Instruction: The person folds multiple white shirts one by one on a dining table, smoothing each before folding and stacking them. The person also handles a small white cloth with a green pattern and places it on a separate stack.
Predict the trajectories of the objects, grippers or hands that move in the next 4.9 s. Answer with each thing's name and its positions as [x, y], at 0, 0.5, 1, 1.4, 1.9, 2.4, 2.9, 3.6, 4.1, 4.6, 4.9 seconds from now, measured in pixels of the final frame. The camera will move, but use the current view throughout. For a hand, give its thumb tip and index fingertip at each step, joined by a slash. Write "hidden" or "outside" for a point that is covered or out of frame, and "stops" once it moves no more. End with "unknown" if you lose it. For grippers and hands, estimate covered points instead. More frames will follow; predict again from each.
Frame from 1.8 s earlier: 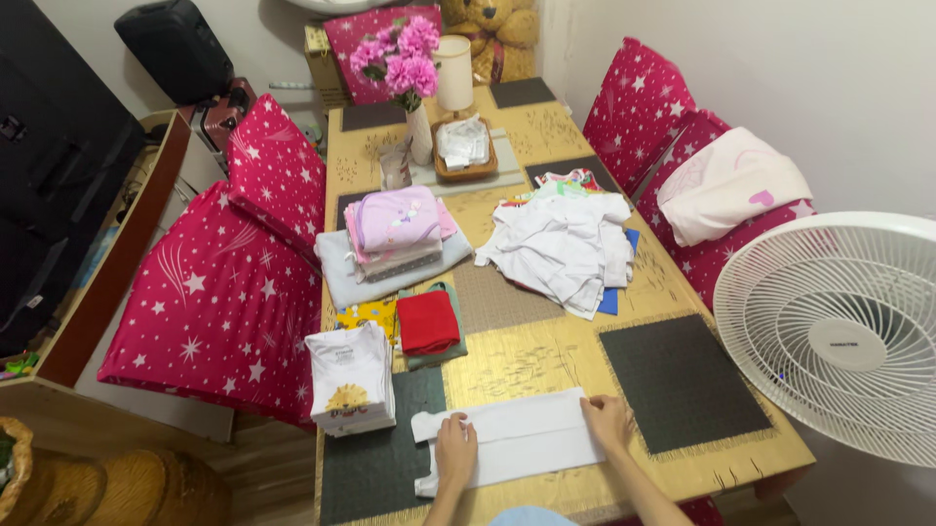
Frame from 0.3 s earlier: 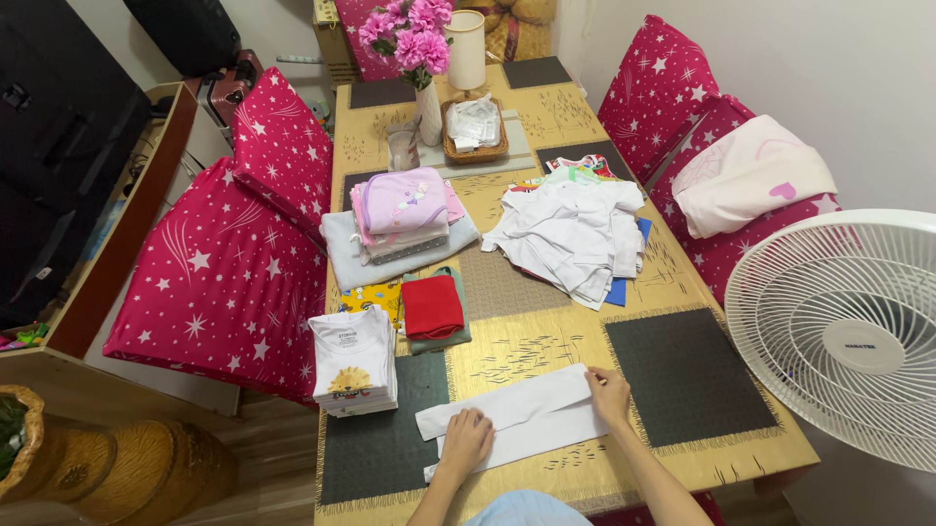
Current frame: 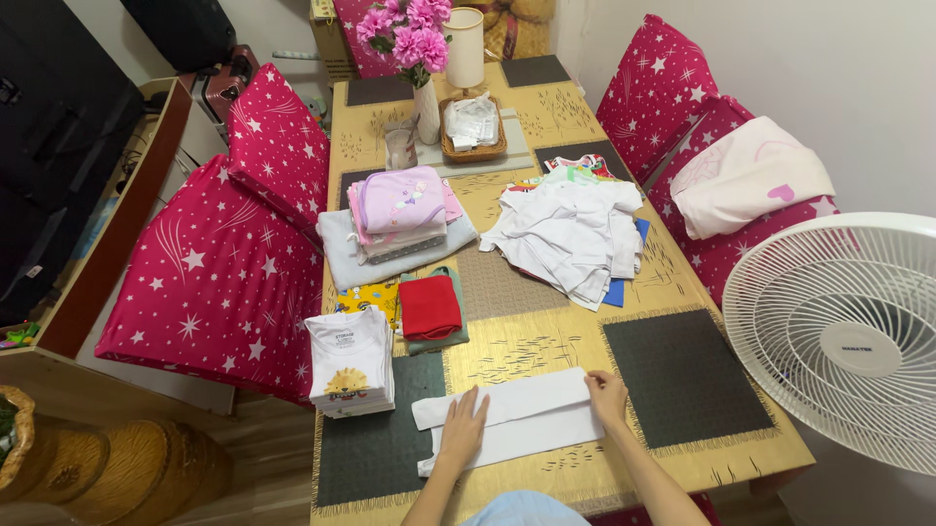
white sleeveless shirt: [519, 418] [510, 415] [514, 424] [514, 424] [514, 424] [514, 424] [514, 424] [519, 431] [523, 428] [563, 420] [526, 424]
left hand: [482, 419]/[489, 392] [505, 414]/[502, 386] [508, 427]/[503, 396] [517, 437]/[516, 404] [510, 438]/[509, 405] [460, 422]/[445, 392] [510, 435]/[509, 404] [434, 409]/[416, 395] [430, 400]/[422, 396] [440, 385]/[436, 378] [485, 380]/[497, 387]
right hand: [584, 373]/[589, 368] [526, 391]/[528, 382] [541, 408]/[549, 377] [557, 435]/[567, 401] [559, 434]/[568, 407] [572, 439]/[583, 407] [544, 420]/[546, 390] [594, 411]/[610, 409] [589, 412]/[599, 413] [626, 393]/[631, 389] [544, 393]/[551, 389]

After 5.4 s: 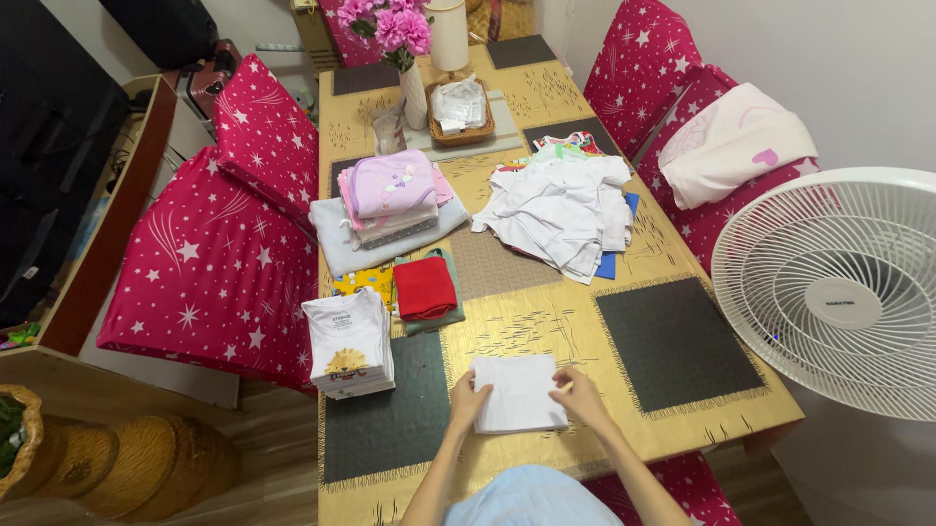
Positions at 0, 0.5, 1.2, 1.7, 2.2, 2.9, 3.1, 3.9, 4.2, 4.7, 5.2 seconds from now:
white sleeveless shirt: [518, 393] [518, 398] [520, 396] [518, 399] [494, 406] [404, 450] [383, 445] [371, 436] stops
left hand: [492, 385]/[481, 372] [488, 400]/[467, 380] [517, 404]/[504, 371] [499, 413]/[479, 375] [447, 387]/[485, 409] [374, 443]/[397, 424] [356, 447]/[362, 418] [351, 464]/[343, 432] [376, 505]/[375, 465] [383, 477]/[379, 445] [414, 433]/[412, 399]
right hand: [551, 394]/[555, 379] [555, 418]/[558, 400] [525, 398]/[539, 364] [532, 399]/[562, 363] [495, 414]/[493, 384] [426, 440]/[430, 402] [403, 444]/[400, 400] [388, 458]/[383, 422] [389, 496]/[380, 460] [395, 452]/[393, 421] [433, 433]/[438, 403]

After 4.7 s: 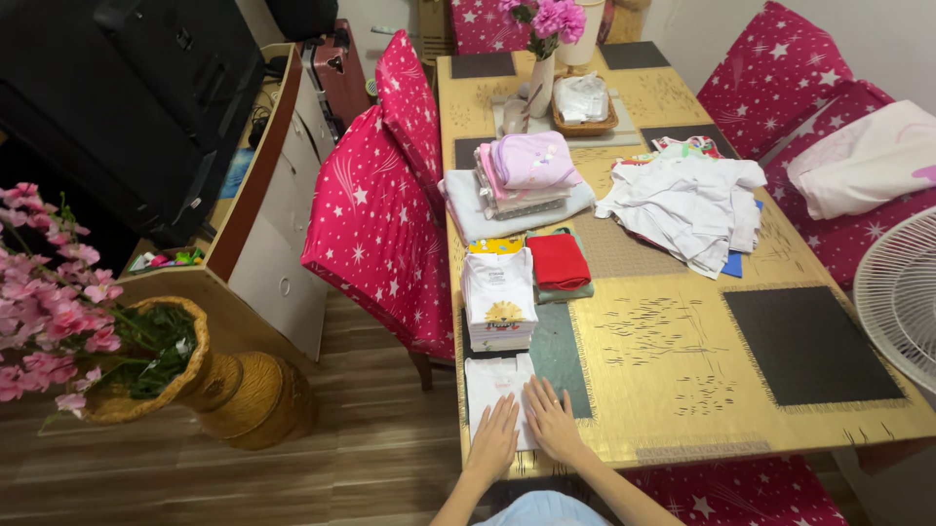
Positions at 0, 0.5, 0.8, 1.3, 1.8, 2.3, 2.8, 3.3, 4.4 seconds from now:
white sleeveless shirt: [687, 209] [687, 209] [687, 209] [687, 209] [687, 209] [687, 209] [701, 211] [708, 305] [678, 313]
left hand: [518, 435]/[515, 404] [550, 396]/[550, 364] [604, 371]/[608, 344] [672, 326]/[676, 305] [681, 288]/[677, 269] [672, 274]/[667, 261] [699, 253]/[695, 227] [700, 258]/[704, 249] [729, 271]/[710, 261]
right hand: [529, 413]/[527, 383] [568, 400]/[572, 372] [621, 381]/[626, 361] [702, 324]/[698, 317] [712, 256]/[706, 255] [730, 221]/[716, 230] [731, 235]/[724, 227] [725, 262]/[722, 244] [722, 268]/[712, 250]

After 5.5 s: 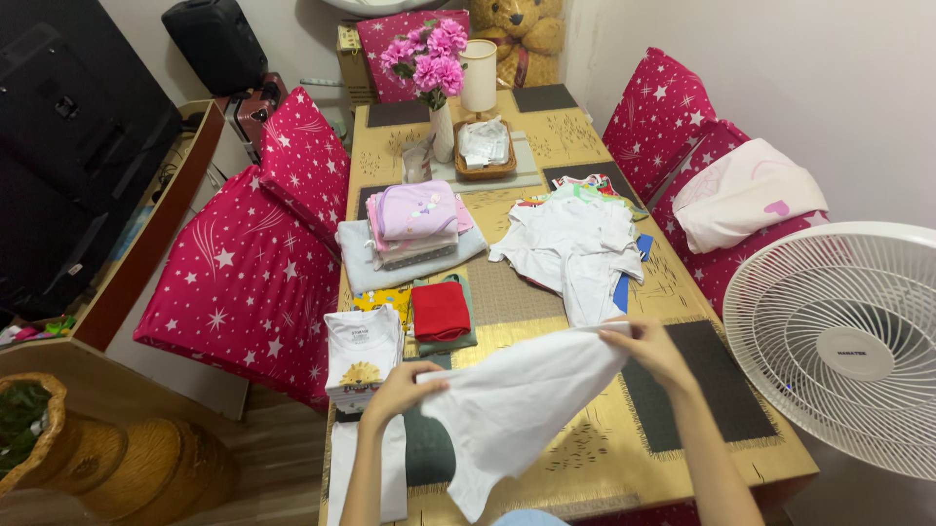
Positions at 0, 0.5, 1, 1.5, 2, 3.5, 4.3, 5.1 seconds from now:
white sleeveless shirt: [515, 402] [500, 425] stops
left hand: [442, 388]/[440, 381] [504, 440]/[501, 407] [516, 453]/[504, 416] [540, 470]/[537, 438] [469, 463]/[454, 431] [487, 384]/[481, 358] [429, 379]/[428, 374] [430, 398]/[436, 381]
right hand: [605, 338]/[602, 330] [512, 444]/[508, 412] [517, 462]/[513, 430] [554, 464]/[563, 430] [521, 449]/[518, 420] [504, 381]/[504, 355] [551, 356]/[549, 349] [564, 407]/[561, 390]

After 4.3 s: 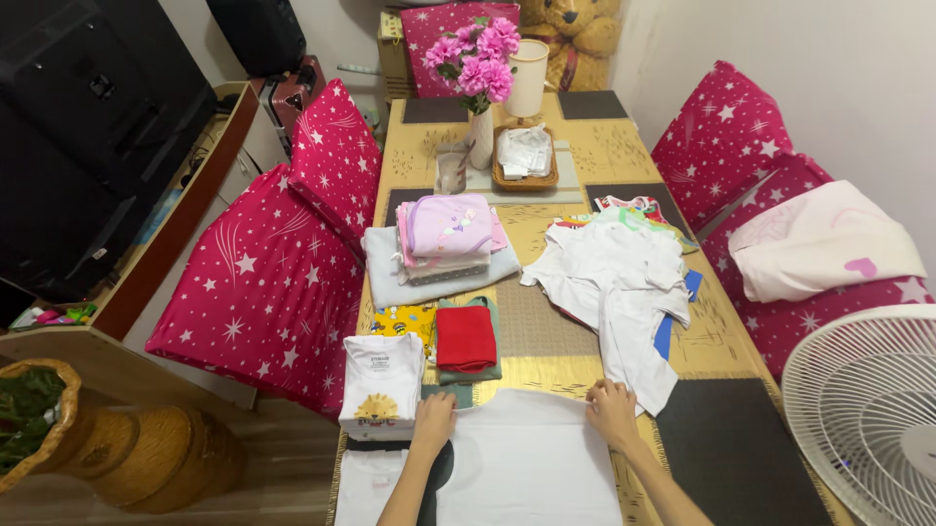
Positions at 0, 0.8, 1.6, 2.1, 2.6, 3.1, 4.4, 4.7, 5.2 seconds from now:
white sleeveless shirt: [526, 460] [529, 475] [532, 480] [532, 480] [532, 480] [532, 480] [533, 484] [535, 466] [536, 464]
left hand: [452, 412]/[453, 406] [453, 436]/[461, 417] [538, 461]/[527, 424] [518, 454]/[508, 419] [470, 440]/[454, 412] [469, 442]/[453, 413] outside [506, 489]/[504, 481] [510, 472]/[498, 461]
right hand: [589, 405]/[588, 397] [600, 466]/[598, 446] [580, 447]/[592, 416] [580, 450]/[589, 419] [546, 448]/[554, 412] [579, 449]/[589, 419] outside [612, 482]/[611, 476] [607, 465]/[614, 453]

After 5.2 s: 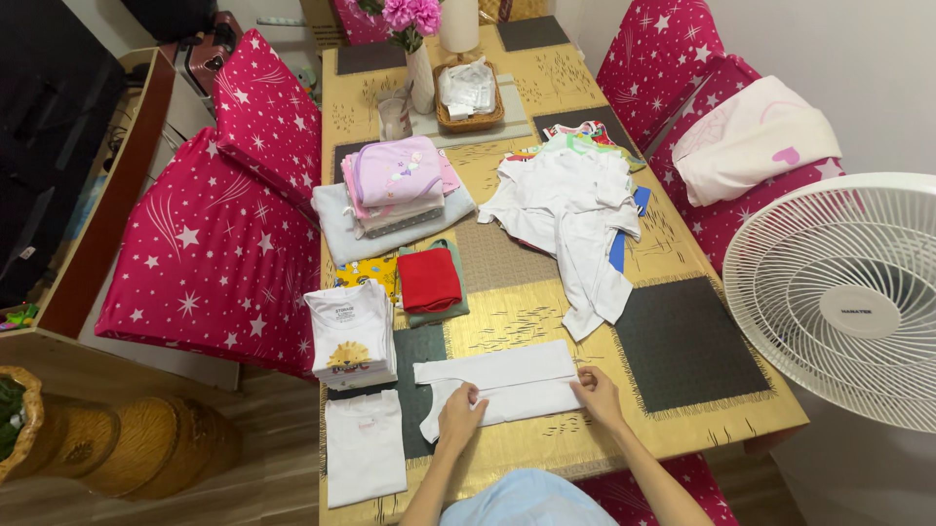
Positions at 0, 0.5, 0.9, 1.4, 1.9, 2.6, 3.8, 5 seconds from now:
white sleeveless shirt: [503, 387] [499, 382] [498, 379] [498, 376] [495, 373] [496, 367] [498, 379] [493, 372]
left hand: [483, 401]/[473, 393] [476, 370]/[455, 361] [474, 362]/[465, 360] [470, 362]/[464, 350] [470, 358]/[465, 345] [465, 352]/[453, 339] [467, 376]/[465, 373] [469, 391]/[465, 384]
right hand: [570, 379]/[576, 368] [559, 360]/[564, 354] [556, 354]/[558, 349] [556, 349]/[549, 331] [555, 359]/[545, 333] [551, 351]/[560, 325] [556, 350]/[562, 350] [559, 366]/[565, 365]

